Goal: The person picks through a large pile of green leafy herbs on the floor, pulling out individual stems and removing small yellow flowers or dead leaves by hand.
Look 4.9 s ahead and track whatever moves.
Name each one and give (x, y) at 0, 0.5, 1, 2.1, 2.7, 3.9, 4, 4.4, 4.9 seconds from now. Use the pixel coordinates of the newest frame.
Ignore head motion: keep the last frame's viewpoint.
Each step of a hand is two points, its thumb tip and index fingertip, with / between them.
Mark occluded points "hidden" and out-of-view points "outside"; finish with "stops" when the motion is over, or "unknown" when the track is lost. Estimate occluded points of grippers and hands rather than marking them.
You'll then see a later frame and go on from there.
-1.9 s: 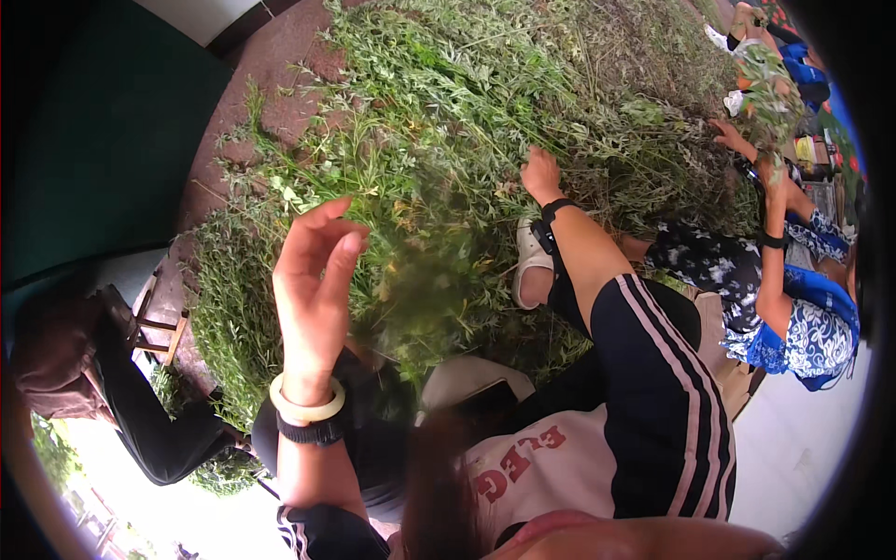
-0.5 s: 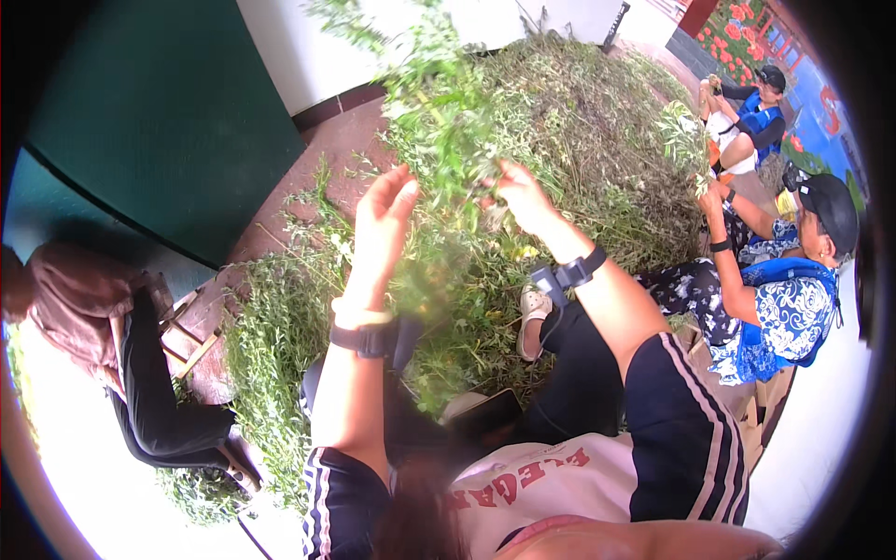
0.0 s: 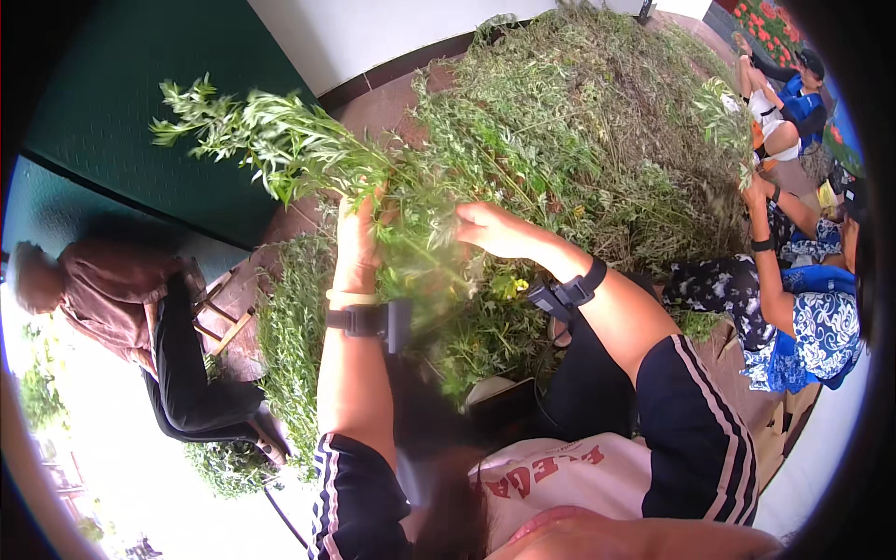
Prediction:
bunch of leafy green herb stems: (322, 157) (327, 163) (313, 182) (308, 201) (296, 208) (312, 206) (311, 207) (328, 208) (328, 206)
left hand: (382, 178)/(383, 175) (364, 166)/(364, 160) (331, 174)/(341, 166) (317, 185)/(327, 178) (325, 188)/(323, 188) (326, 185)/(324, 191) (325, 187)/(322, 191) (330, 197)/(330, 189) (352, 188)/(358, 184)
right hand: (455, 230)/(464, 235) (463, 218)/(447, 195) (466, 193)/(450, 186) (437, 229)/(426, 233) (437, 236)/(431, 223) (452, 192)/(448, 199) (464, 177)/(457, 185) (440, 216)/(430, 197) (425, 219)/(422, 223)

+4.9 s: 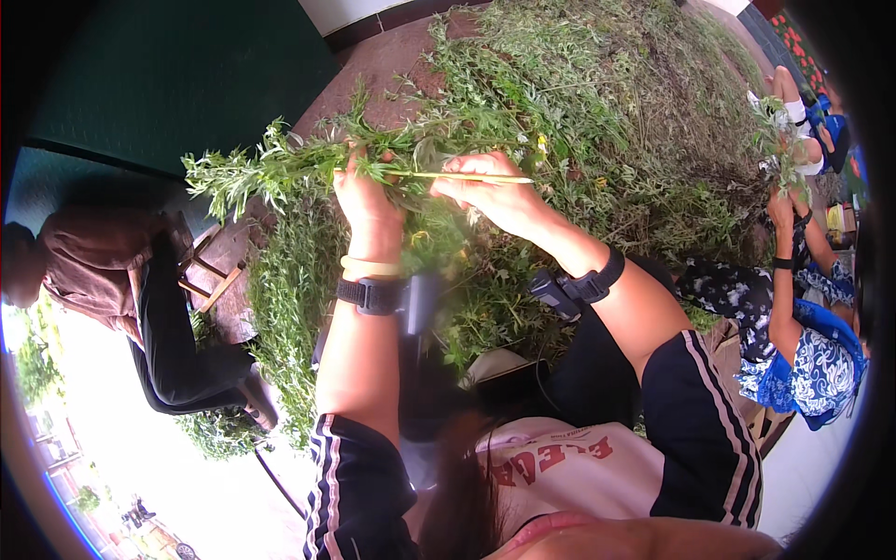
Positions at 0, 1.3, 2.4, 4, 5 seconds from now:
bunch of leafy green herb stems: (325, 162) (276, 172) (297, 146) (312, 140) (325, 132)
thin sparsely leaved herb stem: hidden hidden (377, 150) (437, 54) (433, 54)
left hand: (354, 140)/(361, 136) (277, 151)/(284, 147) (309, 132)/(322, 122) (356, 133)/(350, 132) (389, 133)/(382, 121)
right hand: (443, 183)/(438, 187) (510, 149)/(527, 162) (484, 192)/(479, 186) (529, 136)/(516, 137) (512, 145)/(501, 150)

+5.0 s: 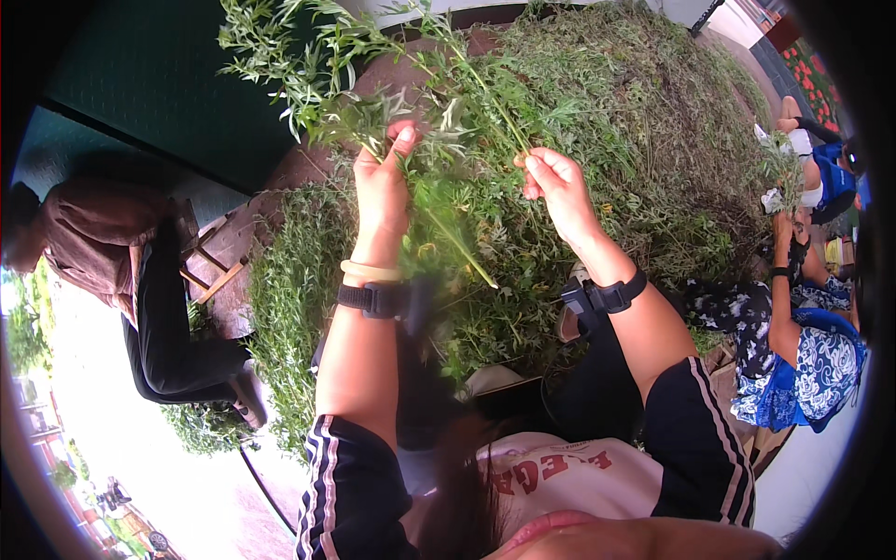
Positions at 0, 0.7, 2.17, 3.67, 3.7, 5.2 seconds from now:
bunch of leafy green herb stems: (357, 123) (345, 128) (322, 120) (402, 44) (403, 46) (314, 367)
thin sparsely leaved herb stem: (465, 63) (535, 50) (420, 146) hidden hidden hidden
left hand: (419, 131)/(412, 120) (391, 129)/(396, 123) (352, 128)/(366, 147) (466, 142)/(448, 133) (464, 143)/(443, 131) (352, 424)/(347, 414)
right hand: (532, 155)/(520, 160) (566, 136)/(551, 136) (496, 193)/(485, 190) (496, 154)/(495, 164) (496, 155)/(496, 166) (544, 208)/(542, 190)

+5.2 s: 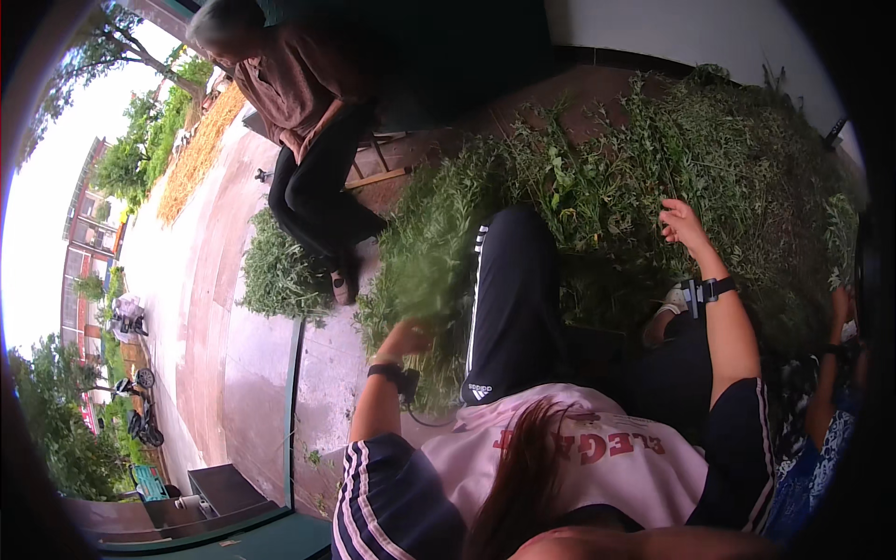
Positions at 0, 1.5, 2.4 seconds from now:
left hand: (431, 330)/(430, 322) (569, 254)/(564, 262) outside/(375, 554)
right hand: (665, 207)/(666, 197) (691, 244)/(684, 244) (783, 322)/(779, 319)

